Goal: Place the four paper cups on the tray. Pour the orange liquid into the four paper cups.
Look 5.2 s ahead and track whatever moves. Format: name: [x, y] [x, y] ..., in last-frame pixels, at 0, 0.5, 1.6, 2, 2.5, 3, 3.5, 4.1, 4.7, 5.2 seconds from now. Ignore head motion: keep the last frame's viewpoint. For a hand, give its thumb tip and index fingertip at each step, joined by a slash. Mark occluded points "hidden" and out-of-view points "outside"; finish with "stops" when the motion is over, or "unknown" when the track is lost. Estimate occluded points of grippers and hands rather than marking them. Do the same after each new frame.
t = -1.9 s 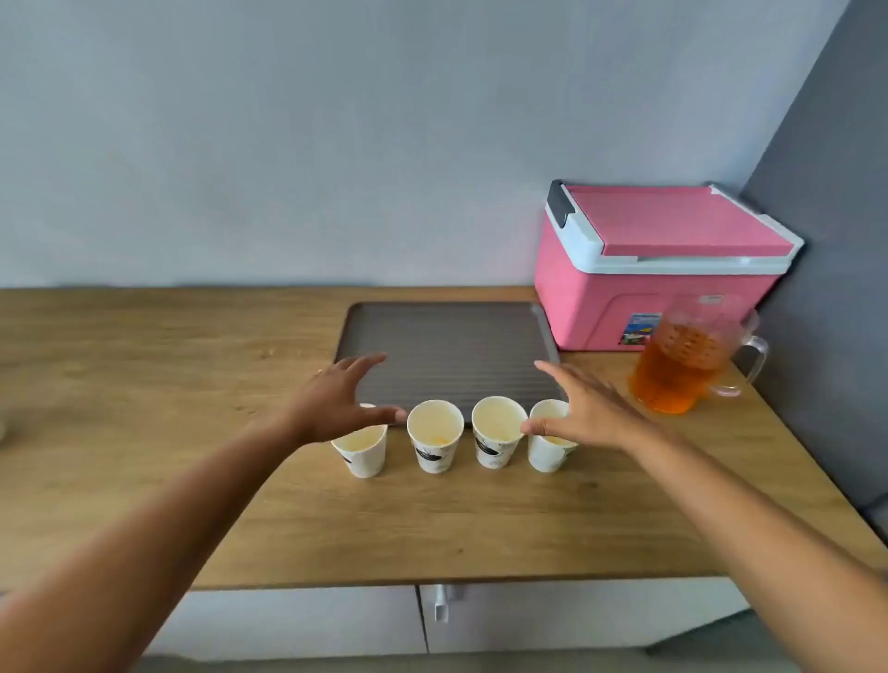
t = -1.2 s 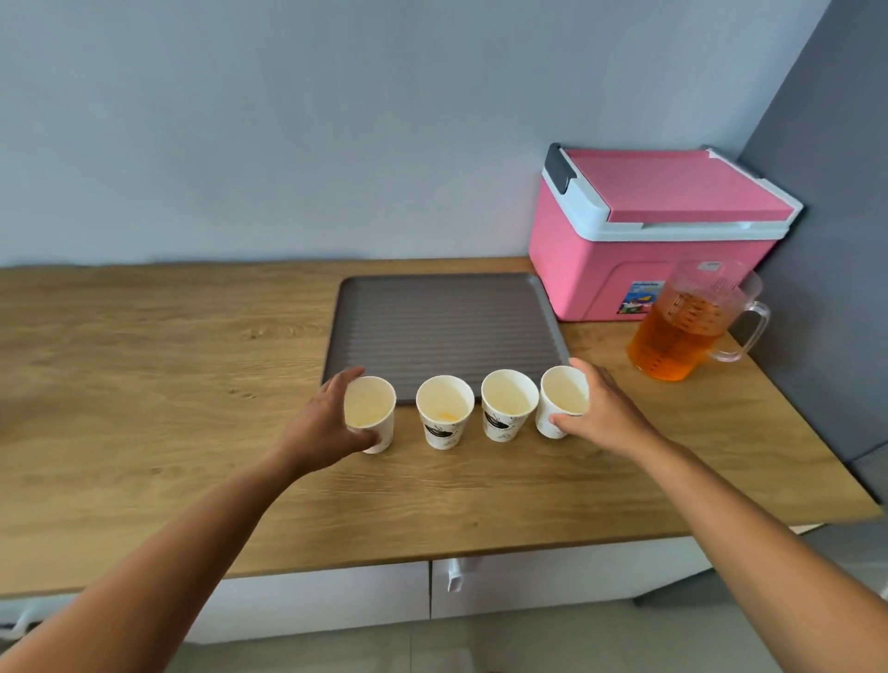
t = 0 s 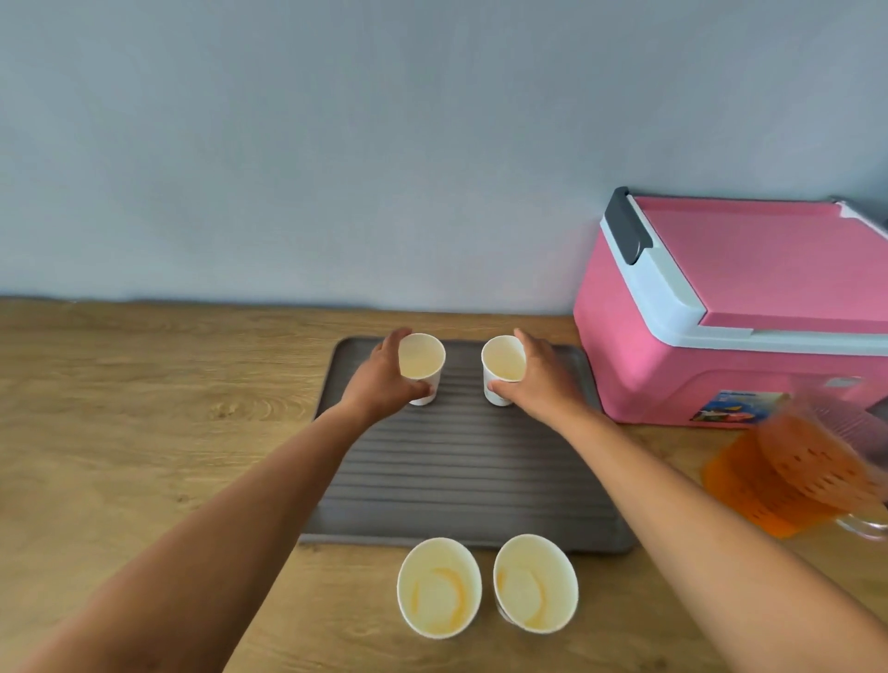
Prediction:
white paper cup: [440, 588] [440, 588] [442, 583] [408, 498] [414, 440] stops
white paper cup: [534, 583] [534, 583] [532, 585] [524, 498] [514, 441] stops
clear measuring pitcher: [798, 468] [798, 468] [798, 468] [798, 468] [798, 468] [798, 468] [798, 468] [798, 468] [807, 472] [734, 480]
left hand: [431, 388]/[409, 330] [432, 390]/[392, 314] [454, 651]/[443, 535] [425, 543]/[406, 460] [431, 474]/[402, 402] [424, 456]/[404, 396] [659, 539]/[654, 495] [839, 426]/[795, 410] outside/[816, 389] [808, 451]/[770, 418]
right hand: [490, 383]/[519, 329] [489, 393]/[531, 324] [518, 640]/[535, 522] [508, 533]/[535, 449] [498, 467]/[530, 402] [544, 475]/[584, 428] outside/[842, 583] outside outside [843, 423]/[813, 447]

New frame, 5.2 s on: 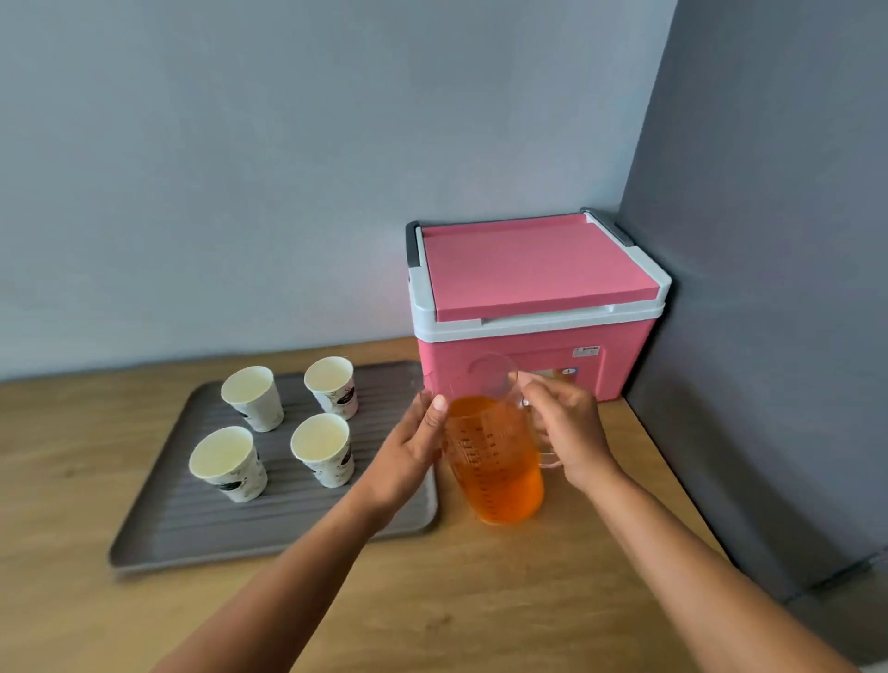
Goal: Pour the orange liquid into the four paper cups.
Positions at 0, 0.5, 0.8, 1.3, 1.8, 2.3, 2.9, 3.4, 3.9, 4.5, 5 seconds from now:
white paper cup: [325, 448] [325, 448] [327, 445] [319, 418] [319, 428] [317, 435] [317, 437] [318, 440] [321, 439] [321, 442] [318, 446]
clear measuring pitcher: [490, 444] [418, 447] [412, 446] [416, 432] [413, 434] stops
left hand: [449, 399]/[464, 383] [316, 433]/[291, 401] [351, 463]/[305, 412] [336, 441]/[302, 389] [332, 453]/[304, 397] [332, 456]/[303, 402] [332, 460]/[303, 406] [331, 463]/[306, 409] stops
right hand: [525, 378]/[514, 402] [432, 374]/[426, 385] [418, 374]/[417, 388] [412, 363]/[405, 370] [394, 365]/[375, 364] [370, 369]/[370, 372] [363, 370]/[393, 378] [367, 374]/[366, 382] [361, 372]/[350, 378] [364, 374]/[375, 384] [359, 375]/[358, 381]

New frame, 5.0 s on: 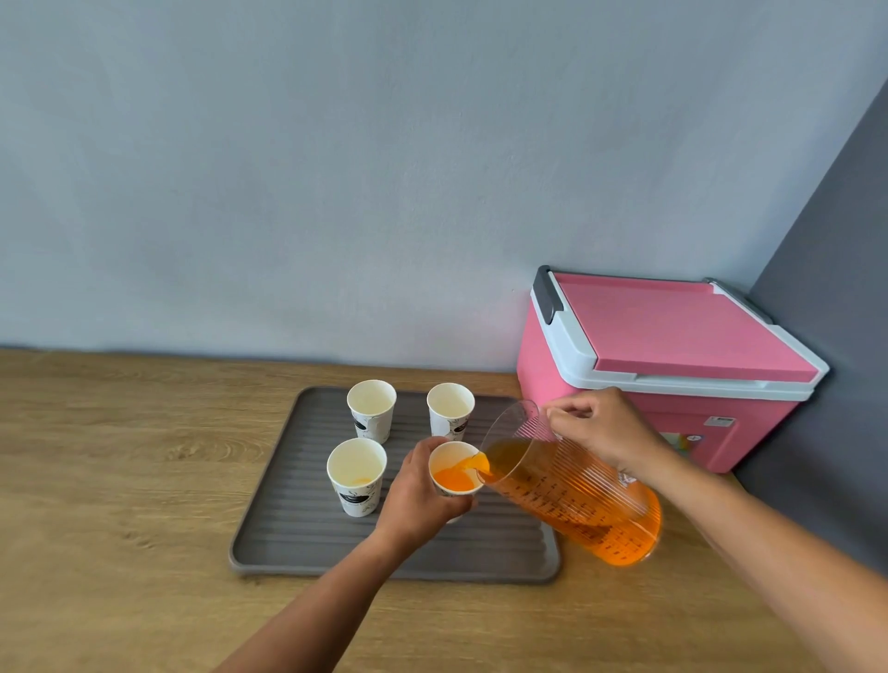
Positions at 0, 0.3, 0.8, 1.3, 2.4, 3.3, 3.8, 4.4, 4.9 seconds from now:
white paper cup: [457, 475] [458, 476] [459, 478] [458, 478] [459, 479] [458, 471] [451, 478] [440, 494] [440, 494]
clear measuring pitcher: [570, 484] [573, 483] [574, 483] [575, 483] [577, 486] [572, 489] [566, 482] [535, 470] [513, 462]
left hand: [478, 499]/[453, 440] [481, 498]/[454, 441] [481, 501]/[455, 443] [479, 500]/[454, 444] [483, 501]/[455, 443] [480, 496]/[451, 438] [474, 508]/[440, 444] [393, 485]/[338, 413] [385, 484]/[348, 437]
right hand: [545, 414]/[533, 419] [548, 412]/[540, 423] [549, 411]/[544, 419] [548, 410]/[548, 417] [550, 417]/[543, 415] [574, 418]/[562, 410] [596, 398]/[591, 419] [549, 381]/[540, 391] [514, 373]/[505, 374]

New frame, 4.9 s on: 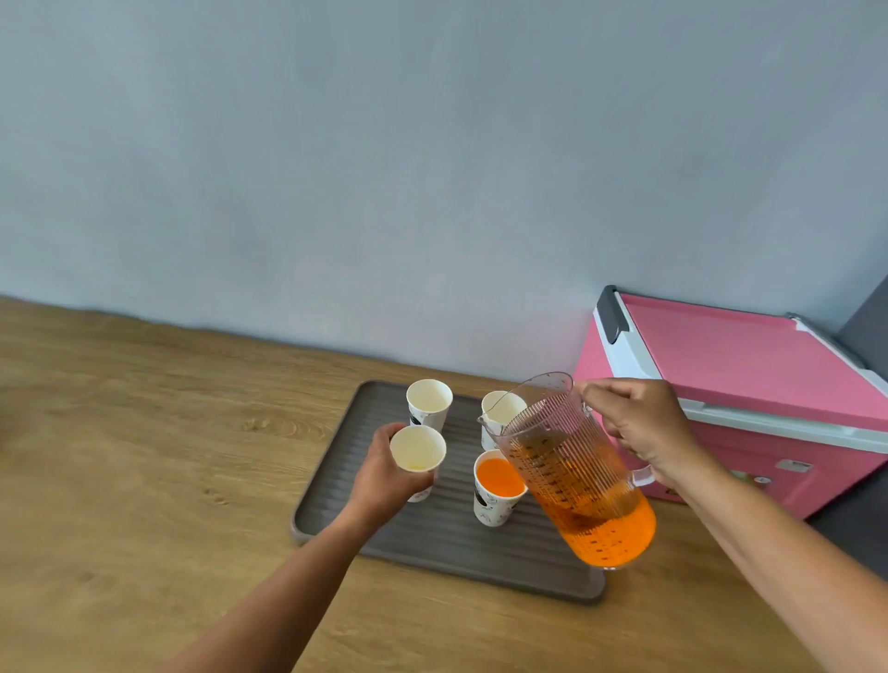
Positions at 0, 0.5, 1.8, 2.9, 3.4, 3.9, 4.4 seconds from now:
white paper cup: [418, 458] [438, 435] [437, 450] [435, 458] stops
left hand: [438, 479]/[407, 429] [455, 459]/[426, 400] [455, 474]/[425, 414] [453, 479]/[422, 421] [455, 481]/[423, 423] stops
right hand: [580, 385]/[571, 385] [558, 376]/[548, 375] [525, 385]/[523, 390] [521, 387]/[516, 387] [521, 391]/[516, 390] stops

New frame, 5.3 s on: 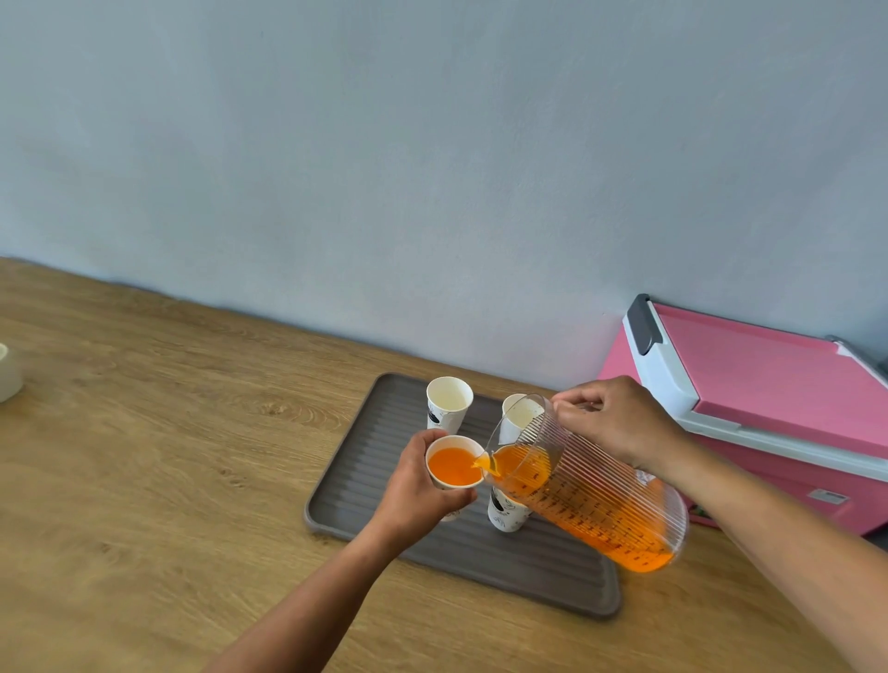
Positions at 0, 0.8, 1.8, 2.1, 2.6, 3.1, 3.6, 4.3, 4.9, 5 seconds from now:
white paper cup: [448, 402] [448, 402] [448, 402] [448, 402] [449, 399] [470, 376] [482, 390] [490, 408] [491, 423] [491, 424]
white paper cup: [455, 469] [455, 460] [438, 473] [435, 498] stops
clear measuring pitcher: [586, 484] [579, 481] [576, 457] [577, 449] [578, 440] [576, 421] [599, 425] [625, 434] [632, 440] [632, 441]
left hand: [477, 491]/[447, 431] [474, 480]/[443, 422] [463, 494]/[430, 428] [451, 413]/[413, 378] [464, 422]/[444, 380] [482, 404]/[469, 355] [495, 425]/[481, 367] [509, 445]/[488, 383] [513, 458]/[491, 396] [512, 457]/[491, 396]
right hand: [548, 407]/[546, 412] [559, 398]/[553, 401] [600, 372]/[590, 372] [602, 367]/[594, 366] [602, 363]/[593, 367] [598, 345]/[591, 343] [587, 340]/[582, 345] [588, 347]/[582, 356] [589, 354]/[584, 362] [588, 355]/[582, 360]

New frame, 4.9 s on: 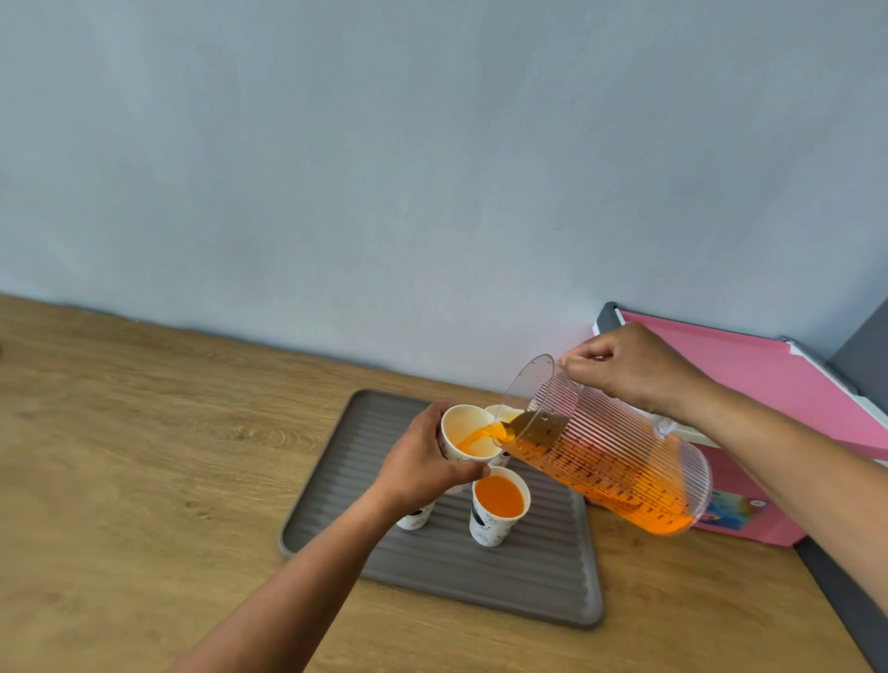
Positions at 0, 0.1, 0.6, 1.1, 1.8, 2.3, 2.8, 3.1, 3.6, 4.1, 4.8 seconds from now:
white paper cup: [469, 438] [469, 439] [467, 442] [465, 446] [468, 452] stops

